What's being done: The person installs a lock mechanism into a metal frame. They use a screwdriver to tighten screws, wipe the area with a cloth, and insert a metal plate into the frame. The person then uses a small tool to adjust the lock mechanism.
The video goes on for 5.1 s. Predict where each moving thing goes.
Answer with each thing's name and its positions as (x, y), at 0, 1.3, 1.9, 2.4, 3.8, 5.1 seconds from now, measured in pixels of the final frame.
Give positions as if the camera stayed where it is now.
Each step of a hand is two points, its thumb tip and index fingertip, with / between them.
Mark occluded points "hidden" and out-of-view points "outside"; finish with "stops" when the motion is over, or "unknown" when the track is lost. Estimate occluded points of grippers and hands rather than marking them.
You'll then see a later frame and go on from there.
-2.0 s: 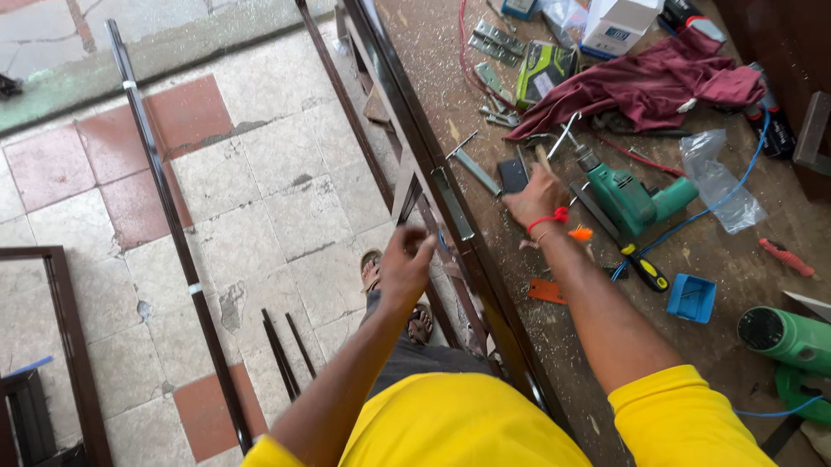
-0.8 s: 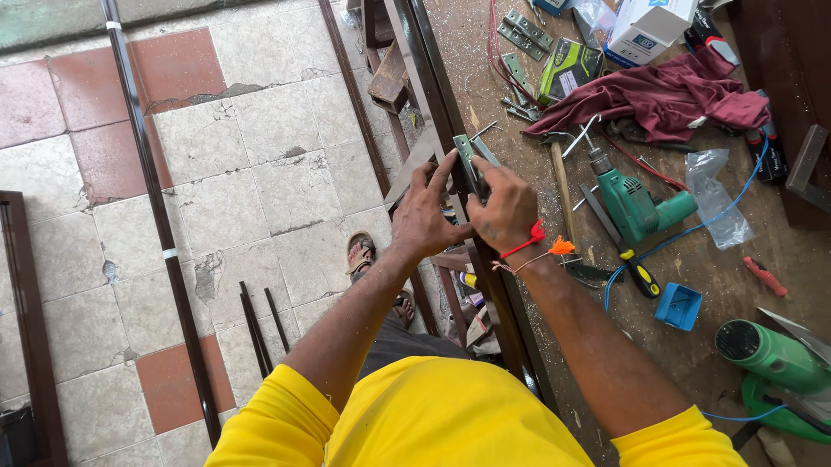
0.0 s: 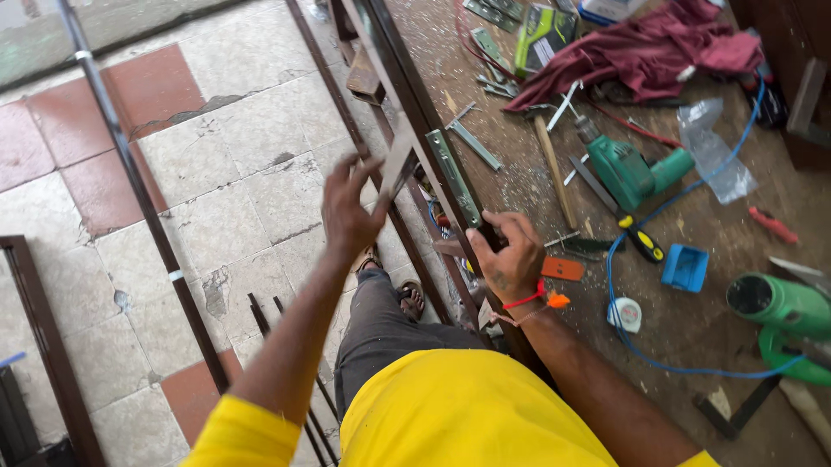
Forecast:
mortise lock with black body and metal faceplate: (454, 178) (447, 181) (446, 185) (446, 184) (452, 181) (447, 210)
left hand: (390, 190)/(381, 154) (417, 142)/(435, 127) (420, 152)/(428, 140) (453, 188)/(405, 176) (318, 349)/(307, 357) (350, 144)/(359, 134)
right hand: (472, 234)/(485, 218) (488, 231)/(487, 226) (480, 229)/(480, 224) (482, 228)/(483, 220) (489, 221)/(491, 224) (519, 257)/(520, 260)

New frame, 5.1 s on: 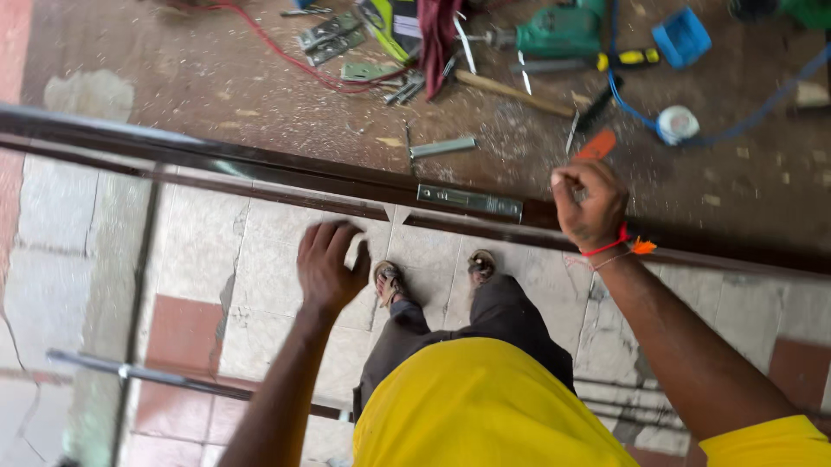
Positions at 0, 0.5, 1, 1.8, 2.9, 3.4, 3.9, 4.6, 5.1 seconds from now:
mortise lock with black body and metal faceplate: (470, 201) (465, 202) (472, 204) (483, 173) (482, 171) (482, 173) (482, 169) (489, 161) (491, 156)
left hand: (361, 243)/(358, 231) (419, 208)/(420, 181) (424, 207)/(423, 187) (424, 165)/(431, 152) (424, 169)/(429, 161) (426, 167)/(428, 156) (423, 160)/(417, 150) (424, 158)/(436, 150) (417, 145)/(435, 145)
right hand: (558, 175)/(560, 174) (561, 196)/(561, 189) (558, 223)/(559, 206) (553, 202)/(546, 193) (548, 192)/(541, 183) (544, 190)/(539, 188) (543, 189)/(538, 187) (554, 169)/(550, 165) (560, 165)/(551, 159)

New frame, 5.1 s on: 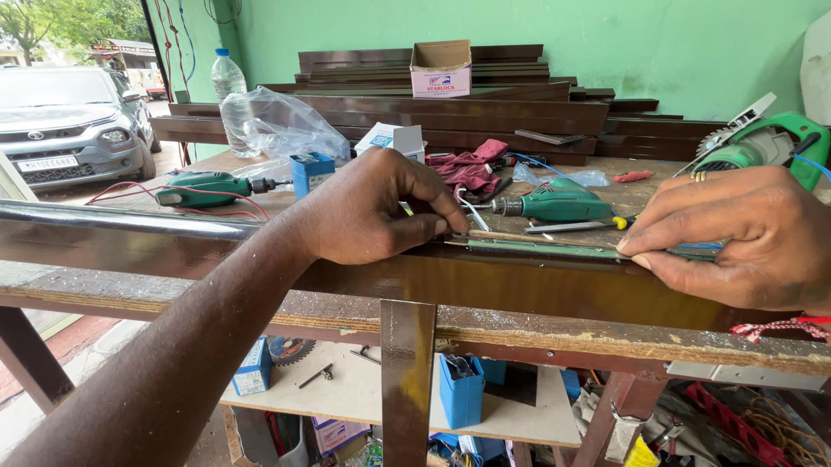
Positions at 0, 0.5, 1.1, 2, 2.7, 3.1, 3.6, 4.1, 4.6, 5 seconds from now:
mortise lock with black body and metal faceplate: (543, 249) (542, 249) (535, 254) (558, 249) (564, 239) (565, 238) (550, 288) (556, 295) stops
left hand: (437, 227)/(461, 226) (415, 223)/(458, 230) (405, 235)/(449, 241) (532, 277)/(573, 235) (507, 236)/(594, 186) (521, 226)/(574, 194) (524, 315)/(548, 249) (515, 329)/(549, 259) (511, 331)/(551, 258) (517, 327)/(553, 261)
right hand: (649, 261)/(630, 250) (667, 262)/(637, 255) (681, 259)/(647, 262) (671, 218)/(641, 209) (674, 204)/(649, 187) (663, 240)/(651, 204) (662, 281)/(656, 266) (693, 280)/(669, 271) (692, 270)/(669, 263) (684, 269)/(662, 262)

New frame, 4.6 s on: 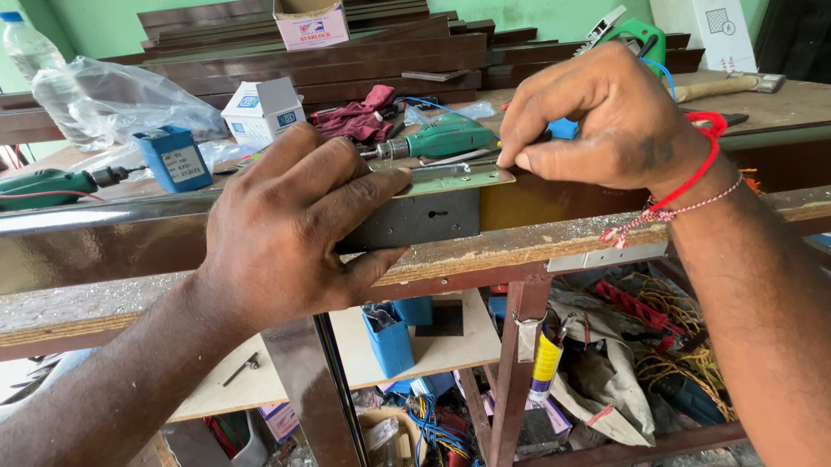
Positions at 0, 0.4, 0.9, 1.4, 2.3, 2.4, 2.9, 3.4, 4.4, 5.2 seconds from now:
right hand: (535, 163)/(516, 160) (530, 164)/(511, 162) (535, 161)/(516, 155) (539, 163)/(517, 159) (541, 167)/(490, 120) (538, 171)/(490, 133) (538, 161)/(495, 138) (536, 155)/(504, 144) (541, 164)/(512, 156) (535, 166)/(511, 161)

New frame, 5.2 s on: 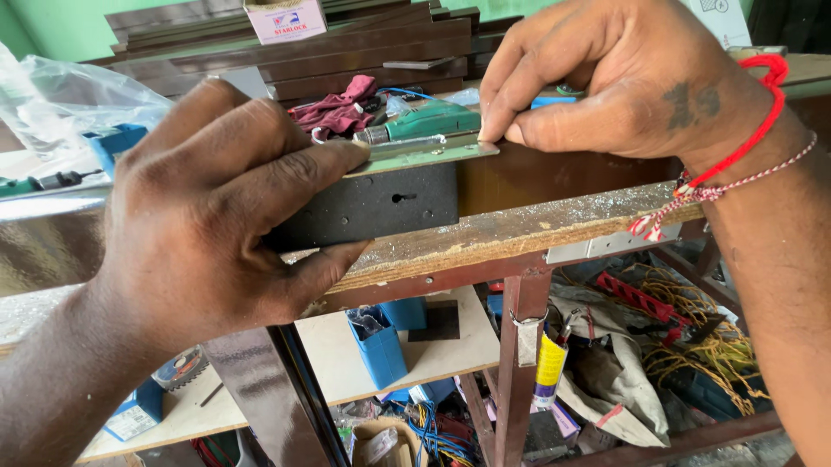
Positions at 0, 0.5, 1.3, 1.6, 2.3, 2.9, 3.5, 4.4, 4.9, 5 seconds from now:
mortise lock with black body and metal faceplate: (371, 200) (370, 199) (374, 197) (373, 198) (383, 192) (386, 193) (389, 191) (394, 190) stops
thin steel nail: hidden hidden hidden hidden hidden (490, 215) (546, 268) (473, 210) (425, 211) (423, 211)
left hand: (342, 245)/(349, 155) (344, 246)/(347, 155) (335, 248)/(344, 156) (334, 245)/(348, 156) (352, 241)/(359, 145) (349, 241)/(358, 146) (354, 234)/(359, 141) (362, 242)/(361, 140) stops
right hand: (527, 135)/(498, 130) (528, 135)/(499, 131) (723, 182)/(712, 148) (558, 278)/(552, 217) (497, 226)/(521, 202) (503, 247)/(504, 226) (540, 274)/(562, 228) (515, 249)/(513, 204) (449, 221)/(453, 224) (449, 216)/(447, 218)

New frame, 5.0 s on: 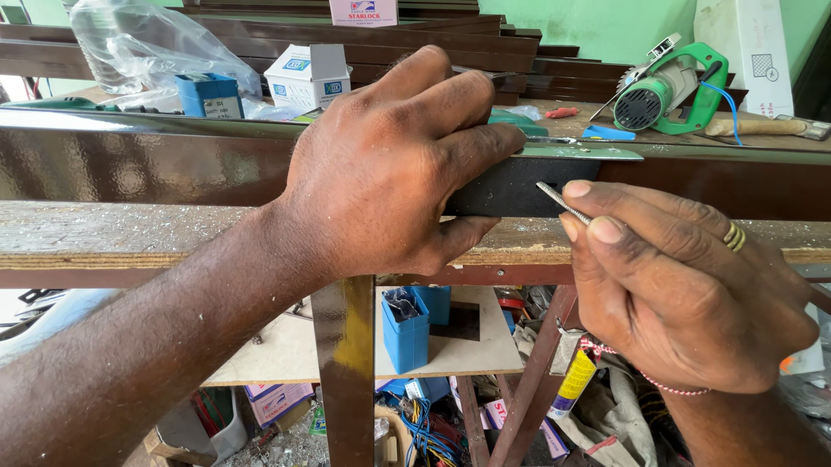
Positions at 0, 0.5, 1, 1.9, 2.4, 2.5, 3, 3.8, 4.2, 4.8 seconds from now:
thin steel nail: (567, 206) (561, 208) (557, 207) (593, 230) (563, 211) (562, 210) (568, 205) (559, 211) stops
right hand: (583, 215)/(603, 215) (577, 219)/(594, 217) (574, 216)/(582, 216) (598, 286)/(621, 246) (588, 224)/(592, 225) (582, 220)/(589, 226) (587, 221)/(598, 225) (567, 228)/(582, 237) (581, 227)/(585, 228) (579, 232)/(588, 231)

